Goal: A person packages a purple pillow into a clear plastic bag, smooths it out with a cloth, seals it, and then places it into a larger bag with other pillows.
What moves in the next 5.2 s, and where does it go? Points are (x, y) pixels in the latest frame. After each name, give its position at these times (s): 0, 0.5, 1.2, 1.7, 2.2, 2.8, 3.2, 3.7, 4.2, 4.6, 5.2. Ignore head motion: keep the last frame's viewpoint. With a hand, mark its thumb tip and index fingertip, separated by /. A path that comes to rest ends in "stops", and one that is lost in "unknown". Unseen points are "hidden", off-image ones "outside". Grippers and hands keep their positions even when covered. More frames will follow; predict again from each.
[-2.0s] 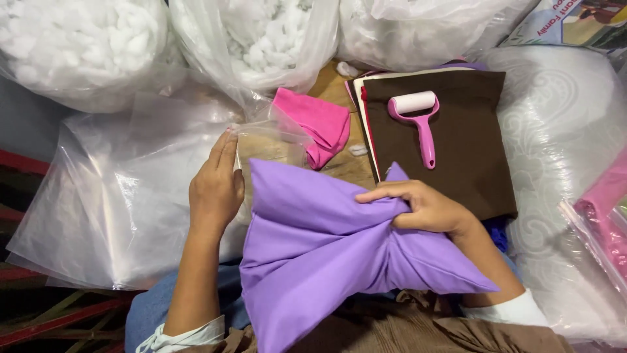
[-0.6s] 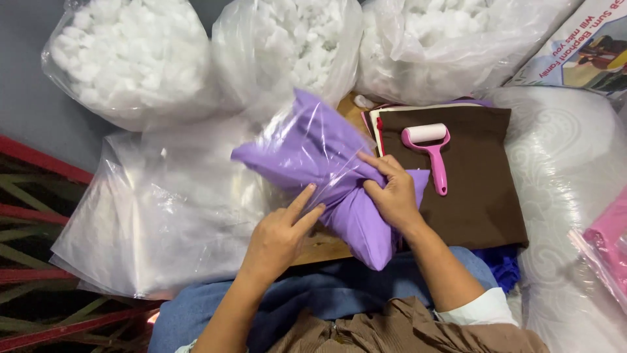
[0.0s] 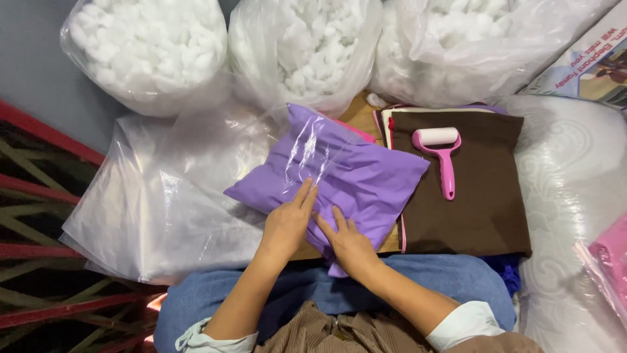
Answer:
purple pillow: (328, 186) (321, 184) (311, 194) (291, 199) (319, 182) (320, 165) (306, 180) (294, 167) (357, 156) (360, 155) (341, 191)
clear plastic zip bag: (269, 152) (270, 151) (276, 160) (266, 163) (287, 159) (287, 161) (279, 166) (303, 172) (358, 156) (359, 153) (343, 188)
left hand: (299, 212)/(314, 188) (307, 236)/(324, 199) (326, 203)/(328, 167) (327, 185)/(327, 167) (311, 212)/(308, 192) (303, 215)/(311, 196) (303, 190)/(303, 169) (388, 252)/(401, 241) (339, 219)/(347, 216) (306, 221)/(313, 217) (342, 263)/(348, 260)
right hand: (336, 249)/(318, 214) (332, 240)/(323, 217) (378, 188)/(376, 182) (336, 211)/(344, 219) (375, 183)/(412, 160) (363, 190)/(357, 181) (346, 210)/(344, 203) (348, 223)/(344, 205) (352, 216)/(364, 186) (345, 218)/(358, 189) (332, 249)/(317, 223)

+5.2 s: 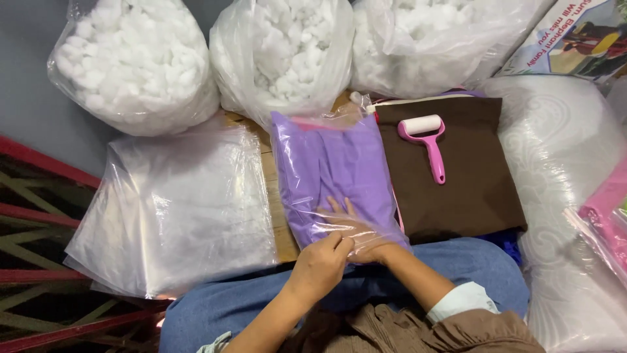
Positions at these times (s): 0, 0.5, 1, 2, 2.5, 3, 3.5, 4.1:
purple pillow: (335, 184) (340, 176) (326, 187) (319, 176) (313, 172) (307, 170) (313, 173) (306, 173)
clear plastic zip bag: (335, 180) (343, 180) (323, 185) (322, 178) (314, 173) (308, 172) stops
left hand: (341, 248)/(346, 243) (355, 260)/(357, 259) (330, 258)/(334, 244) (354, 264)/(356, 257) (330, 255)/(340, 244) (329, 261)/(339, 248) (337, 253)/(348, 234) (343, 255)/(353, 234)
right hand: (332, 240)/(316, 218) (329, 195)/(334, 158) (305, 211)/(300, 188) (293, 185)/(295, 159) (295, 243)/(290, 217) (341, 215)/(343, 189) (306, 184)/(311, 164) (294, 157)/(296, 149)

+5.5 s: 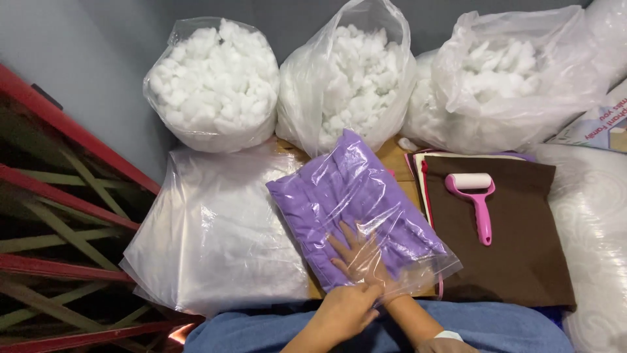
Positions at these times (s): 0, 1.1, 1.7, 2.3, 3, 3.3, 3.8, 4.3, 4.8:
purple pillow: (353, 214) (371, 190) (318, 241) (315, 236) (317, 233) (320, 245) (315, 185) (341, 194) (340, 194)
clear plastic zip bag: (358, 220) (381, 196) (326, 246) (321, 241) (324, 237) (327, 249) (318, 193) (343, 201) (342, 201)
left hand: (373, 306)/(377, 290) (287, 207)/(280, 185) (263, 222)/(239, 197) (313, 247)/(294, 220) (318, 246)/(299, 219) (292, 255)/(250, 250) (293, 212)/(255, 192) (313, 218)/(289, 210) (310, 210)/(295, 216)
right hand: (332, 261)/(329, 238) (419, 235)/(428, 214) (402, 240)/(399, 239) (402, 253)/(393, 240) (379, 241)/(388, 227) (368, 253)/(366, 252) (399, 245)/(402, 241) (346, 263)/(339, 252) (322, 263)/(316, 250)

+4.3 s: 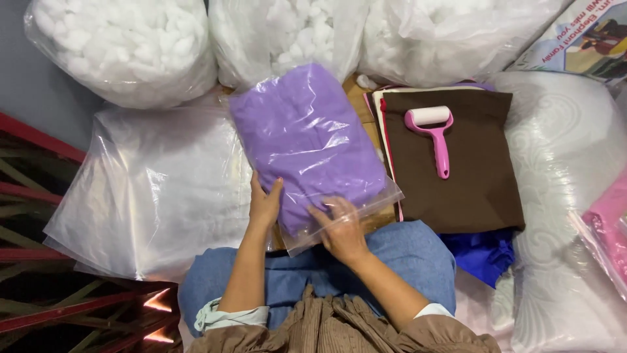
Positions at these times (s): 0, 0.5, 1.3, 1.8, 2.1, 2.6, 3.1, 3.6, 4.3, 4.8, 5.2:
purple pillow: (309, 147) (309, 148) (308, 145) (308, 142) (308, 152) (314, 152) (316, 154) (315, 164) (306, 166) (316, 169) (317, 171)
clear plastic zip bag: (312, 155) (312, 156) (312, 154) (312, 148) (311, 157) (319, 159) (319, 159) (317, 169) (307, 168) (318, 171) (319, 172)
left hand: (281, 177)/(255, 170) (276, 168)/(262, 176) (347, 256)/(340, 249) (319, 237)/(318, 199) (339, 234)/(342, 204) (346, 228)/(351, 199) (331, 228)/(330, 211) (352, 250)/(348, 244) (304, 160)/(288, 145) (280, 133)/(258, 126) (267, 130)/(254, 124)
right hand: (319, 218)/(310, 208) (295, 221)/(289, 209) (312, 199)/(312, 172) (316, 199)/(318, 175) (305, 192)/(302, 170) (275, 172)/(272, 150) (332, 176)/(340, 149) (309, 184)/(320, 154) (304, 163)/(309, 136) (302, 126)/(307, 109) (316, 119)/(321, 111)

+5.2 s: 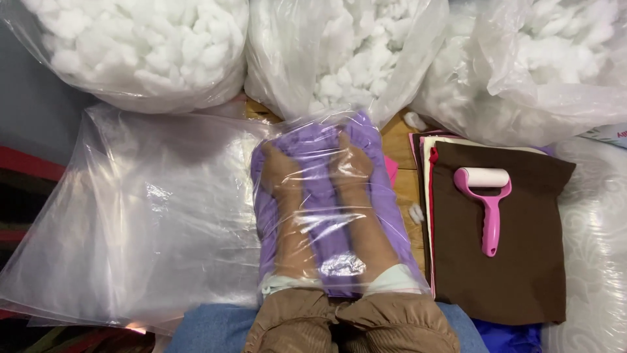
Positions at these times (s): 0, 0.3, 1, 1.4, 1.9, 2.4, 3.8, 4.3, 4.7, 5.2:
purple pillow: (328, 204) (317, 197) (308, 199) (310, 200) (314, 195) (303, 196) (317, 204) (324, 203) (325, 216) (321, 215)
clear plastic zip bag: (330, 206) (319, 201) (308, 202) (311, 205) (314, 201) (303, 204) (317, 212) (323, 211) (325, 223) (321, 221)
left hand: (279, 153)/(266, 144) (294, 150)/(266, 130) (310, 156)/(269, 135) (322, 237)/(293, 220) (332, 288)/(312, 248) (348, 298)/(339, 258) (329, 319)/(323, 286) (324, 303)/(328, 293) (347, 308)/(353, 290) (345, 252)/(327, 224)
right hand: (338, 148)/(345, 138) (324, 156)/(339, 134) (320, 206)/(327, 180) (327, 240)/(338, 214) (329, 247)/(346, 219) (370, 259)/(383, 247) (391, 252)/(415, 219) (341, 285)/(343, 284) (355, 276)/(359, 279) (332, 291)/(326, 280)

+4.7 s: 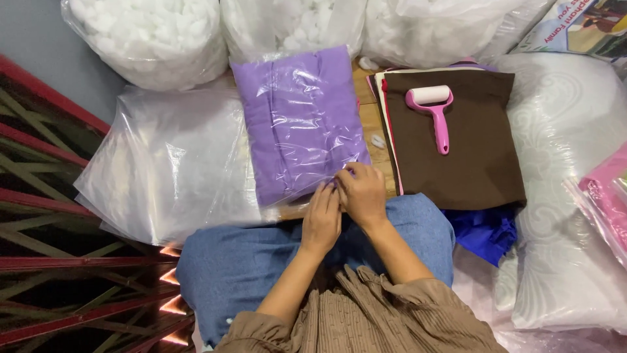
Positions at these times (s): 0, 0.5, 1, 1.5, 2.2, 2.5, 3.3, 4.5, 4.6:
purple pillow: (302, 126) (303, 136) (306, 140) (306, 141) (306, 145) (306, 141) (306, 137) (316, 103) (322, 97)
clear plastic zip bag: (303, 131) (304, 140) (308, 144) (307, 144) (308, 148) (308, 144) (307, 142) (319, 116) (322, 112)
left hand: (334, 203)/(337, 189) (329, 167)/(310, 145) (312, 163)/(295, 144) (294, 144)/(277, 135) (304, 134)/(282, 117) (319, 171)/(300, 152) (305, 185)/(292, 166) (216, 114)/(209, 89) (194, 107)/(184, 70)
right hand: (337, 178)/(340, 179) (325, 203)/(319, 195) (321, 180)/(322, 152) (313, 144)/(330, 122) (314, 162)/(313, 137) (317, 178)/(319, 156) (320, 180)/(328, 155) (426, 86)/(427, 62) (450, 60)/(449, 34)

